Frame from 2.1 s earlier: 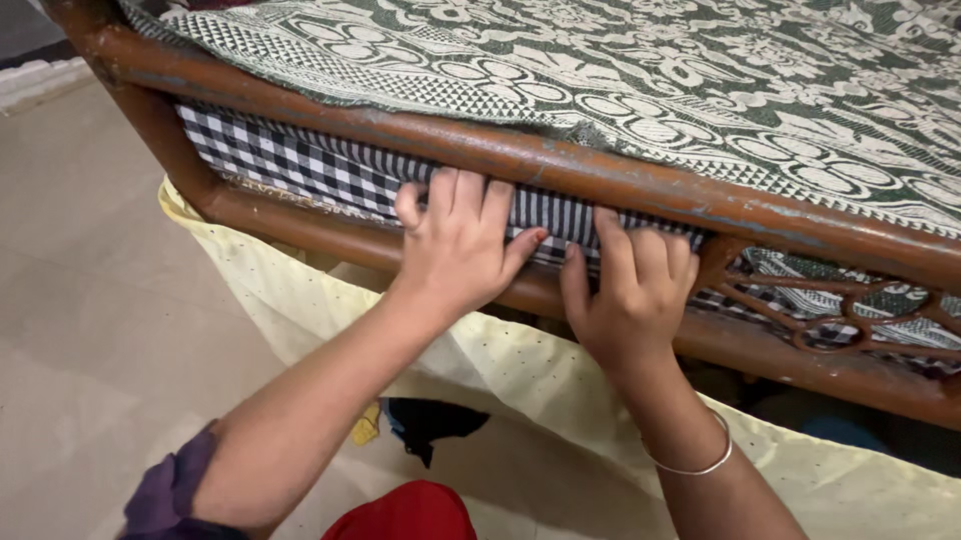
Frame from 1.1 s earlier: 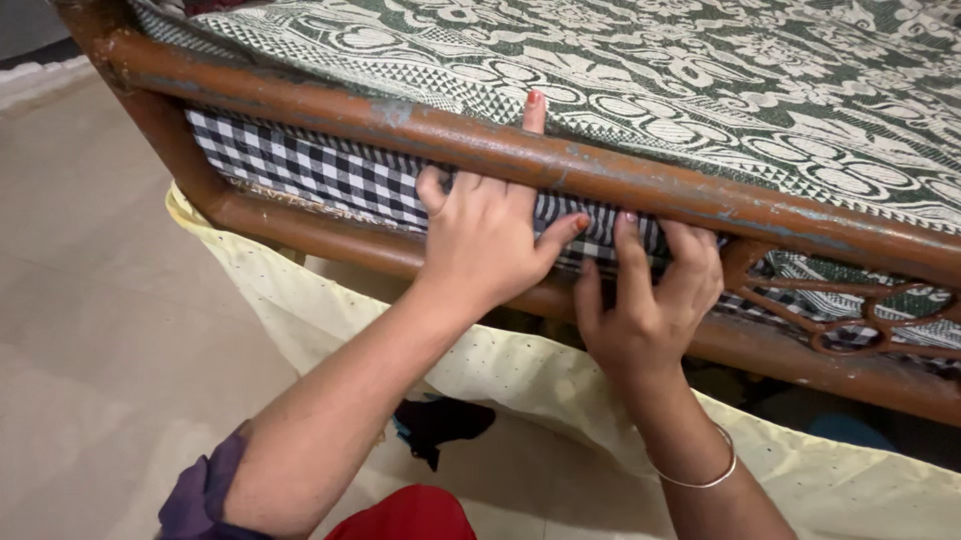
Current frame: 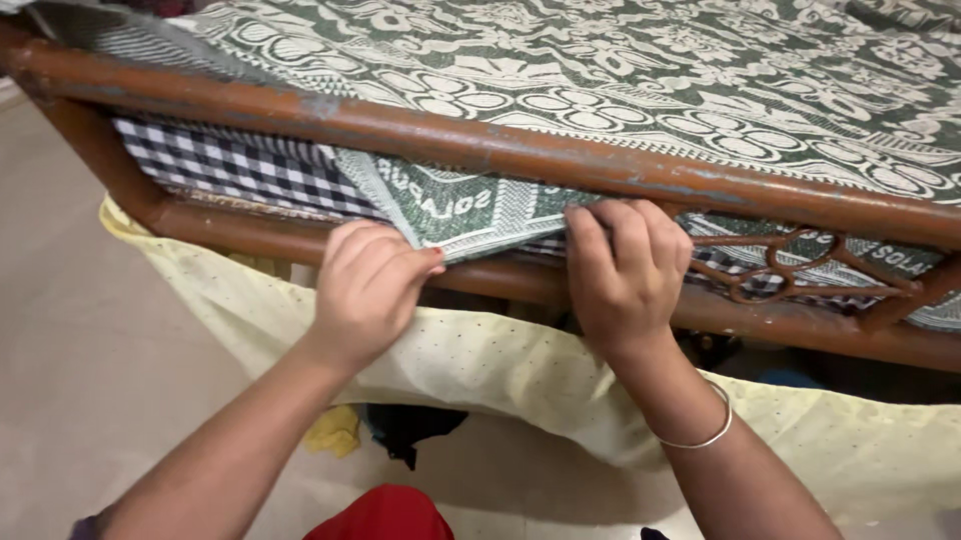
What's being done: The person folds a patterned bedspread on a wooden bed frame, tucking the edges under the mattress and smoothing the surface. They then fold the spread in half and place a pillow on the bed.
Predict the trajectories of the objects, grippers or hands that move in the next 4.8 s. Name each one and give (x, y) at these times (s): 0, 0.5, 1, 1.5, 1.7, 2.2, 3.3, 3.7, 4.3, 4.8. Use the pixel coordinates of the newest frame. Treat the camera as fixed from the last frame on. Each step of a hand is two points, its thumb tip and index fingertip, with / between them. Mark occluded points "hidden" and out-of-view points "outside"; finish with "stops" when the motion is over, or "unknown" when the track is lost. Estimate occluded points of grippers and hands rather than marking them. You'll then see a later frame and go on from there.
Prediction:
green and white patterned bedspread: (601, 83) (626, 92) (647, 102) (643, 104) (639, 102) (631, 123) (312, 27) (304, 9) (329, 32) (357, 41)
left hand: (443, 261)/(434, 258) (507, 261)/(507, 241) (624, 246)/(643, 227) (613, 232)/(629, 222) (609, 244)/(623, 238) (598, 269)/(598, 263) outside outside (8, 50)/outside (43, 108)/(5, 109)
right hand: (581, 215)/(574, 205) (583, 258)/(583, 250) (734, 257)/(740, 250) (752, 261)/(746, 233) (750, 268)/(742, 248) (737, 277)/(739, 283) (298, 207)/(283, 187) (300, 216)/(292, 194) (309, 228)/(301, 209) (314, 243)/(307, 223)

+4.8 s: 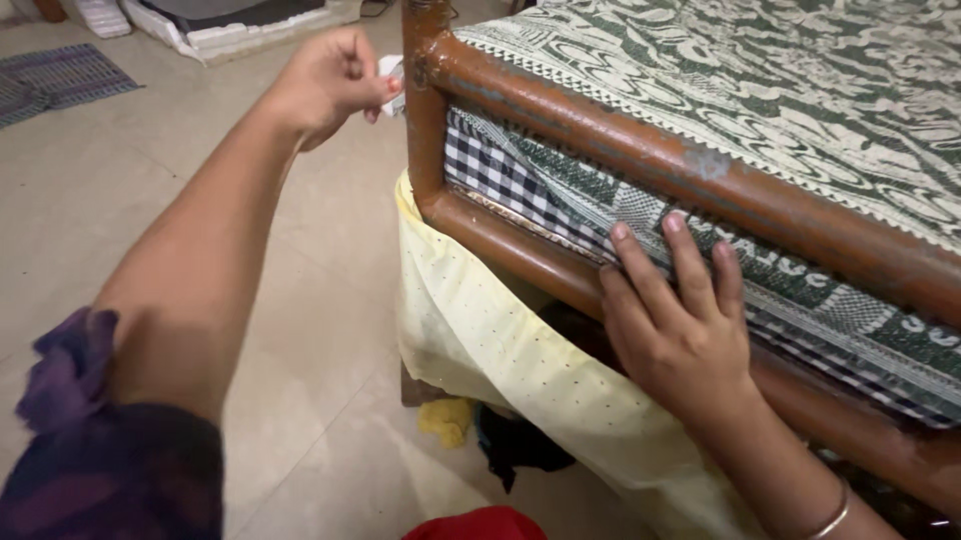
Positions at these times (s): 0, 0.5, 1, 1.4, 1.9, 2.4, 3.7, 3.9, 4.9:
green and white patterned bedspread: (766, 90) (764, 84) (733, 87) (722, 96) (746, 98) (728, 111) (844, 166) stops
left hand: (394, 84)/(369, 80) (388, 38)/(399, 120) (394, 119)/(388, 140) (406, 141)/(388, 165) (367, 83)/(384, 111) (373, 124)/(363, 149) (663, 74)/(645, 83) (793, 119)/(728, 133) outside
right hand: (615, 294)/(615, 270) (603, 298)/(604, 277) (602, 284)/(603, 268) (633, 227)/(627, 218) (672, 247)/(659, 234) (653, 269)/(637, 248) outside outside outside

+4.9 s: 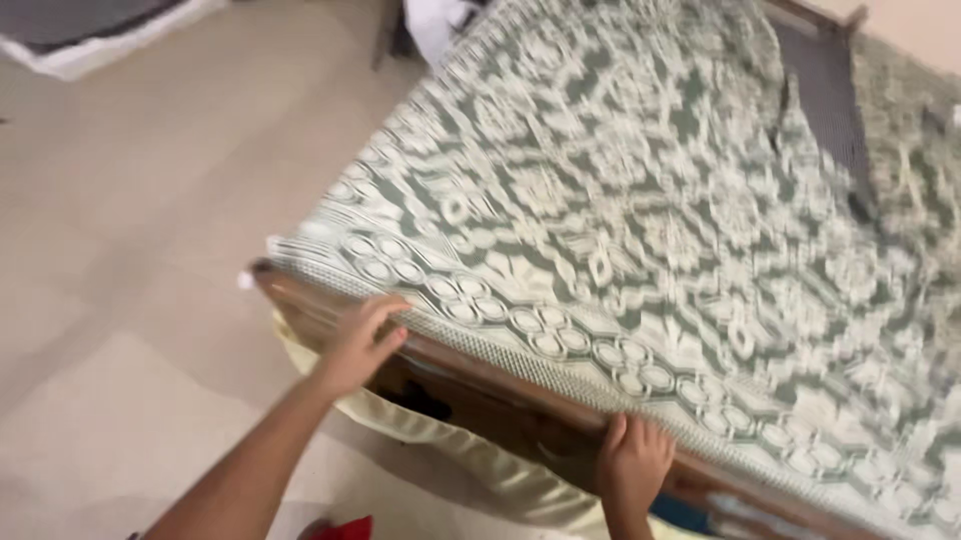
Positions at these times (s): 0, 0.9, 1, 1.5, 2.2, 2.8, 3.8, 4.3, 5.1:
green and white patterned bedspread: (646, 225) (646, 225) (646, 225) (646, 225) (646, 225) (646, 225) (481, 84) (499, 91) (514, 122)
left hand: (401, 330)/(403, 308) outside outside outside outside (411, 51)/(408, 74) (440, 51)/(441, 67) (448, 63)/(445, 78) (449, 82)/(444, 94)
right hand: (619, 418)/(624, 423) (238, 292)/(281, 280) (261, 273)/(297, 260) (299, 158)/(303, 190) (174, 126)/(186, 144) (288, 189)/(296, 204) (336, 176)/(316, 181) (328, 149)/(306, 158) (348, 186)/(343, 200)

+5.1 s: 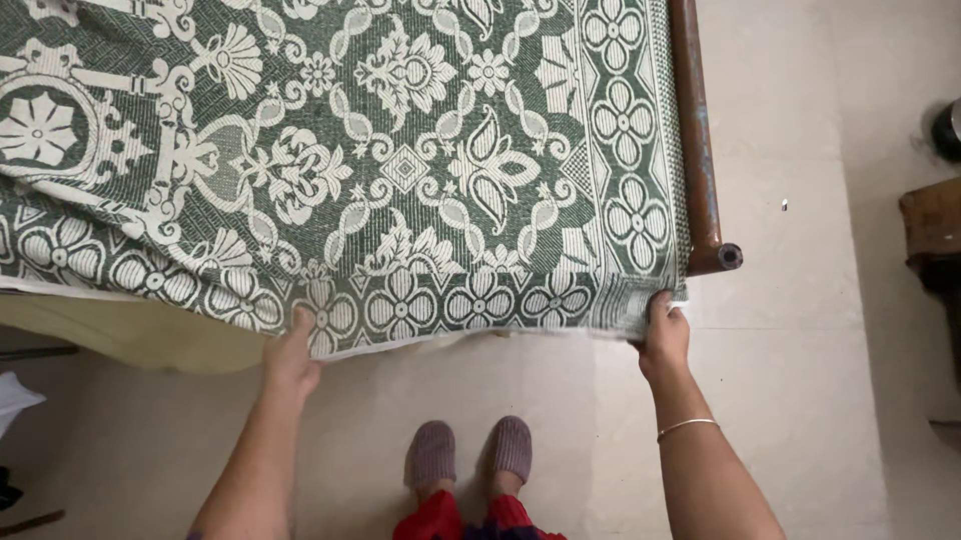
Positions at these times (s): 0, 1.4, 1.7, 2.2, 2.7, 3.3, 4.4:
green and white patterned bedspread: (383, 158) (372, 147) (369, 149) (369, 159) (387, 170) (390, 155) (272, 27)
left hand: (303, 312)/(305, 319) (305, 284)/(302, 277) (310, 291)/(301, 284) (345, 316)/(347, 313) (444, 329)/(443, 322) (451, 327)/(445, 322) (371, 354)/(329, 293)
right hand: (666, 289)/(650, 299) (660, 275)/(652, 290) (658, 295)/(648, 307) (676, 298)/(635, 273) (672, 293)/(658, 289) (683, 277)/(669, 288) (591, 237)/(618, 187)

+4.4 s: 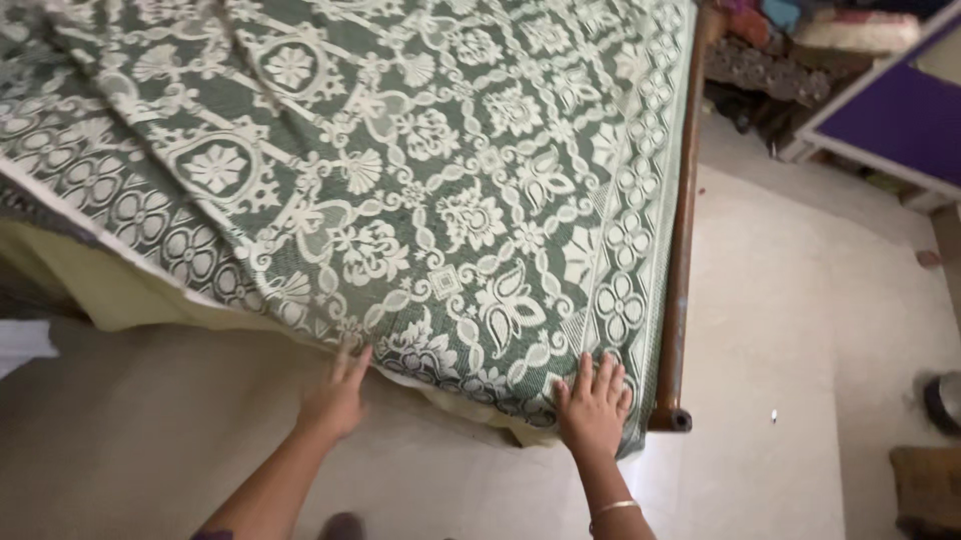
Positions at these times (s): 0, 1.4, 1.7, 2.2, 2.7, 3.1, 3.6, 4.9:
green and white patterned bedspread: (405, 180) (248, 127) (246, 127) (217, 131) (148, 123) (134, 117) (146, 90) outside
left hand: (368, 410)/(360, 353) outside outside outside outside outside outside outside
right hand: (558, 385)/(588, 357) (266, 297)/(310, 274) (269, 291)/(308, 267) (21, 205)/(43, 188) outside outside outside/(32, 170) outside

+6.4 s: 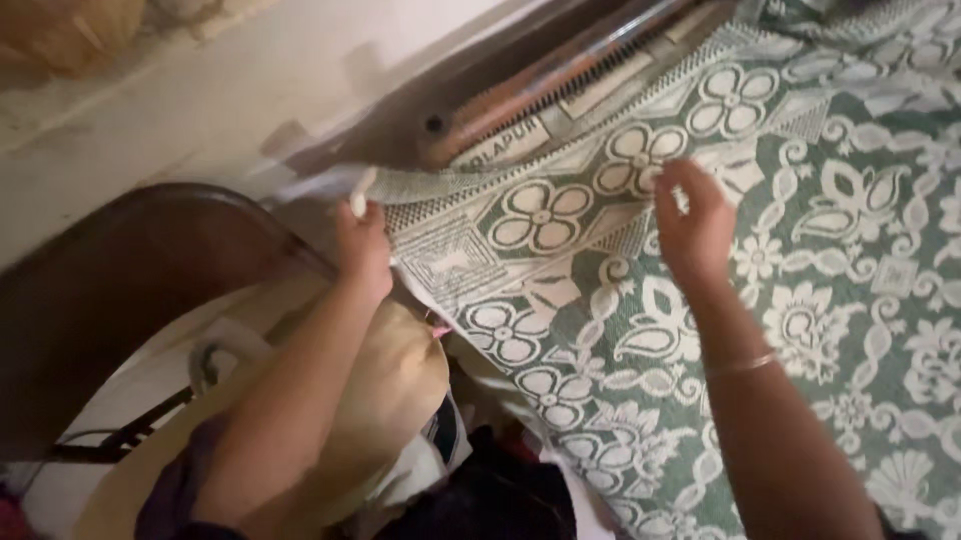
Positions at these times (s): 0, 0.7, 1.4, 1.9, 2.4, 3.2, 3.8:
green and white patterned bedspread: (736, 285) (798, 279) (727, 207) (719, 175) (719, 174) (734, 200) (756, 220)
left hand: (375, 199)/(370, 196) (400, 196)/(371, 168) (395, 169)/(390, 164) (460, 174)/(398, 153) (455, 171)/(415, 150) (454, 167)/(435, 174) (474, 184)/(459, 174)
right hand: (664, 185)/(664, 178) (629, 302)/(650, 281) (685, 26)/outside (629, 60)/(630, 27) (617, 76)/(611, 17) (699, 88)/(704, 88) (698, 80)/(695, 86)

